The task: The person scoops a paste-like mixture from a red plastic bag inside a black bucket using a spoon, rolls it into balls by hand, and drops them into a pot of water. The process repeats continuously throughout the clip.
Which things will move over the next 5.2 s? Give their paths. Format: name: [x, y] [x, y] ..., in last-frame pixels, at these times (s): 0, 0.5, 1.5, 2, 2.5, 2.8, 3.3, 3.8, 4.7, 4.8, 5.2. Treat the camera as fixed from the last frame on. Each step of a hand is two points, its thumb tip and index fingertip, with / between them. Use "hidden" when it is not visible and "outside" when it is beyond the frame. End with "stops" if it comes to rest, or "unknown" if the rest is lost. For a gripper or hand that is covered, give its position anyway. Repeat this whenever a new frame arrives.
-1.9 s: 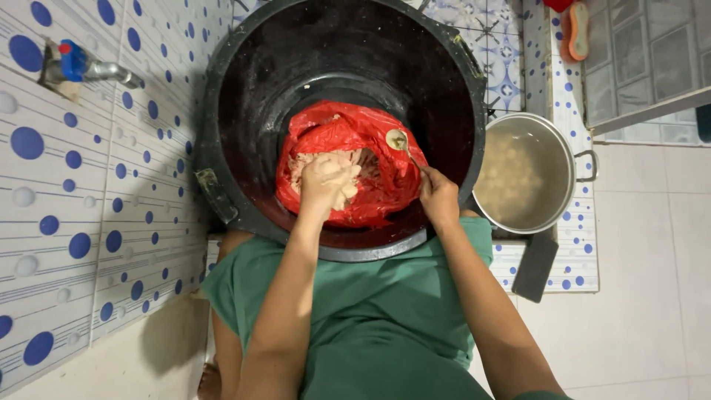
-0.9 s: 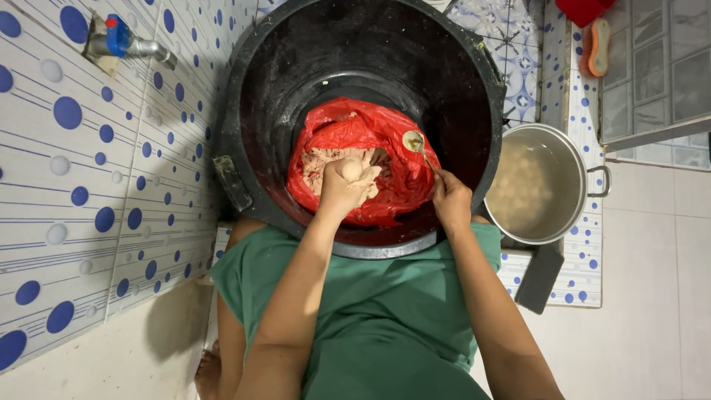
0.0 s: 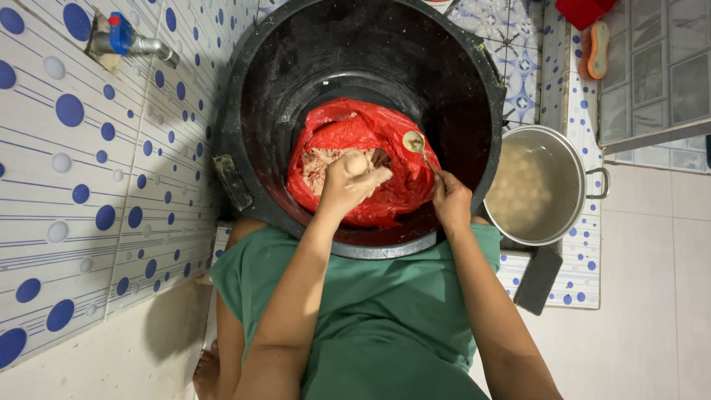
gold metal spoon: [421, 150] [411, 152] [416, 190] [531, 199] [416, 201] [391, 223] [421, 266] [534, 282] [523, 264] [521, 262] [502, 250]
beige paste mixture: [331, 169] [329, 169] [337, 165] [352, 162] [365, 178] [365, 183] [363, 207] [371, 220] [371, 234] [368, 224] [379, 242]
small paste ball: [355, 164] [360, 169] [402, 174] [520, 195] hidden hidden hidden hidden hidden hidden hidden
small paste ball: hidden hidden hidden hidden hidden hidden hidden hidden hidden [386, 241] [373, 236]
left hand: [378, 167]/[373, 171] [382, 173]/[375, 161] [362, 185]/[364, 179] [362, 178]/[360, 178] [385, 165]/[369, 171] [383, 193]/[388, 187] [346, 189]/[332, 187] [364, 192]/[362, 213] [422, 252]/[409, 240] [417, 249]/[404, 241] [402, 246]/[391, 270]
right hand: [438, 176]/[435, 171] [436, 184]/[430, 176] [446, 217]/[439, 211] [542, 218]/[539, 218] [443, 226]/[437, 217] [415, 238]/[405, 237] [453, 296]/[444, 287] [549, 322]/[541, 310] [541, 303]/[531, 290] [539, 300]/[529, 288] [521, 288]/[512, 277]

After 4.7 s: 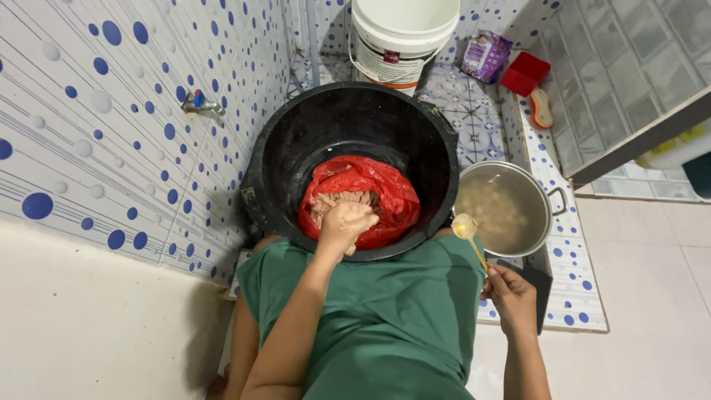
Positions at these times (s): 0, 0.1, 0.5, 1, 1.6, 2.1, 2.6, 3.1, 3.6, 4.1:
gold metal spoon: [472, 241] [470, 239] [456, 234] [427, 226] [411, 224] [413, 225] [413, 225] [386, 207] [363, 207] [388, 217]
small paste ball: hidden [353, 215] [345, 216] [336, 217] [339, 217] [339, 216] [340, 216] [346, 219] [344, 216] [376, 204]
left hand: [375, 216]/[369, 213] [376, 220]/[367, 216] [352, 200]/[350, 224] [361, 220]/[353, 223] [359, 226]/[350, 222] [361, 212]/[356, 219] [362, 221]/[353, 223] [370, 226]/[361, 219] [364, 217]/[357, 226] [361, 214]/[361, 211]
right hand: [490, 270]/[484, 264] [489, 268]/[482, 262] [475, 262]/[470, 257] [448, 251]/[443, 247] [435, 249]/[427, 245] [437, 252]/[428, 247] [438, 252]/[429, 248] [413, 243]/[409, 227] [391, 232]/[383, 224] [416, 233]/[410, 229]

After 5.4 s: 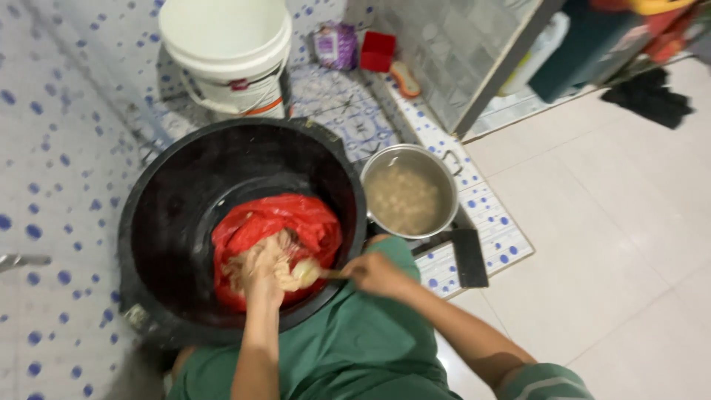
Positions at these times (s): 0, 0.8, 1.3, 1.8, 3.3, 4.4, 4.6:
gold metal spoon: [320, 273] [295, 256] [288, 238] [283, 238] stops
beige paste mixture: [264, 262] [254, 263] [261, 264] [263, 263] [240, 270] [231, 275] [228, 274]
left hand: [273, 235]/[271, 248] [250, 263]/[241, 259] [245, 261]/[253, 266] [256, 280]/[250, 281] [275, 273]/[267, 268] [273, 270]/[266, 279] [273, 270]/[267, 270]
right hand: [354, 273]/[346, 272] [320, 257]/[316, 260] [308, 249]/[302, 243] [305, 249]/[299, 241] [312, 247]/[307, 244] stops

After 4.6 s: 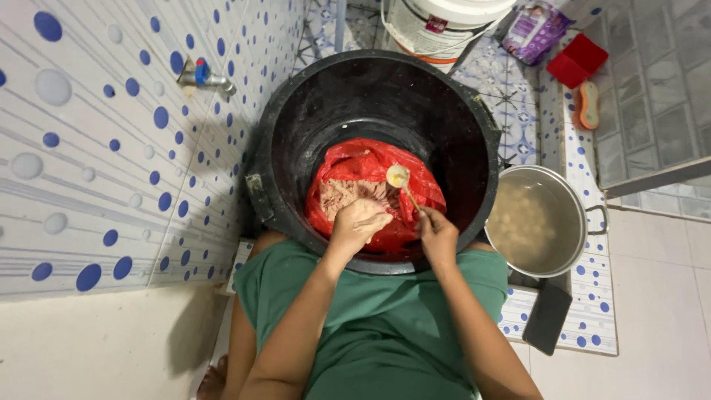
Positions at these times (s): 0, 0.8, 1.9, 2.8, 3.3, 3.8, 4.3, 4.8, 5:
gold metal spoon: [405, 188] [383, 223] [523, 225] [400, 239] [385, 230] [378, 227] [374, 236] [385, 235] [394, 234]
beige paste mixture: [350, 197] [353, 196] [368, 197] [357, 200] stops
left hand: [389, 217]/[382, 213] [387, 222]/[380, 220] [374, 215]/[369, 216] [394, 216]/[402, 213] [352, 193]/[358, 202] [347, 191]/[355, 201] [348, 204]/[360, 204] [367, 203]/[375, 212] [356, 200]/[361, 208]
right hand: [422, 215]/[418, 209] [409, 248]/[400, 239] [535, 245]/[531, 242] [424, 249]/[416, 248] [407, 249]/[402, 246] [400, 257]/[393, 247] [394, 272]/[393, 255] [415, 261]/[407, 251] [425, 261]/[416, 247]

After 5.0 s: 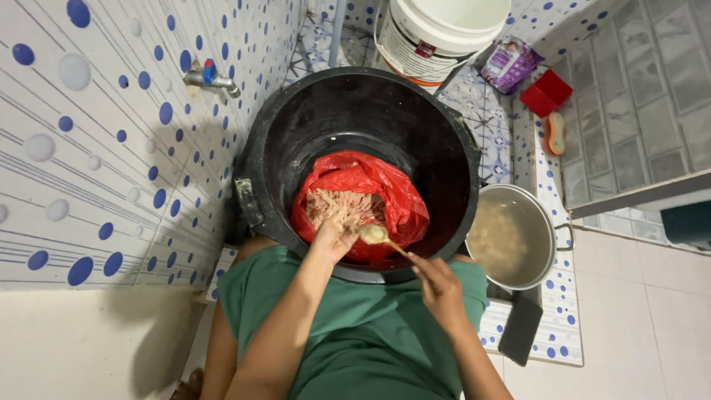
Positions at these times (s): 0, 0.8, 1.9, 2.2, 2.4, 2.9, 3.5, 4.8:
gold metal spoon: [387, 241] [408, 226] [408, 225] [408, 224] [409, 224] [410, 217] [384, 223] [505, 266]
beige paste mixture: [341, 209] [346, 212] [348, 206] [348, 204] [345, 205] [341, 207] [339, 204] [356, 208]
left hand: [345, 209]/[351, 217] [366, 213]/[367, 227] [383, 235]/[373, 235] [382, 227]/[380, 227] [390, 234]/[383, 222] [375, 218]/[377, 220] [385, 233]/[378, 230] [360, 227]/[355, 222]
right hand: [415, 267]/[408, 254] [418, 249]/[413, 242] [417, 248]/[412, 241] [418, 248]/[412, 241] [418, 249]/[414, 242] [423, 246]/[418, 237] [420, 267]/[406, 243] [512, 290]/[511, 285]

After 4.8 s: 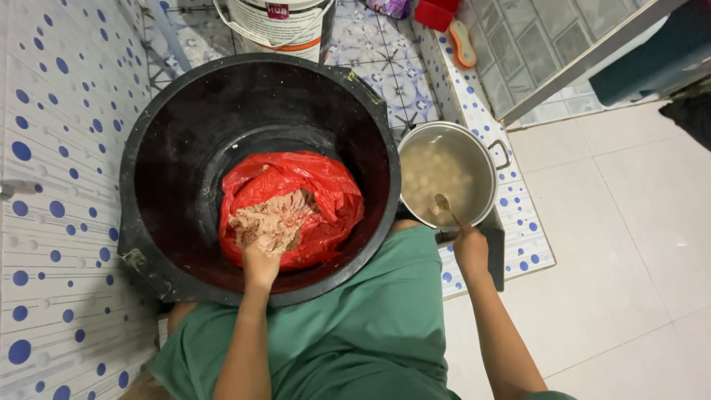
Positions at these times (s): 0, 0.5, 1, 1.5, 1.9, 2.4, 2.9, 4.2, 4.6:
gold metal spoon: [448, 209] [371, 160] [350, 153] [350, 152] [350, 151] [351, 151] [350, 150] [352, 156] [352, 156]
beige paste mixture: [272, 220] [277, 220] [284, 222] [286, 215] [279, 217] [276, 217] [282, 218] [267, 217] [260, 217]
left hand: [284, 238]/[278, 234] [298, 238]/[287, 233] [267, 217]/[261, 207] [281, 211]/[285, 198] [275, 195]/[278, 181] [292, 198]/[287, 190] [285, 199]/[283, 194] [255, 196]/[247, 193] [230, 193]/[248, 195]
right hand: [462, 231]/[460, 225] [396, 191]/[388, 178] [376, 177]/[367, 165] stops

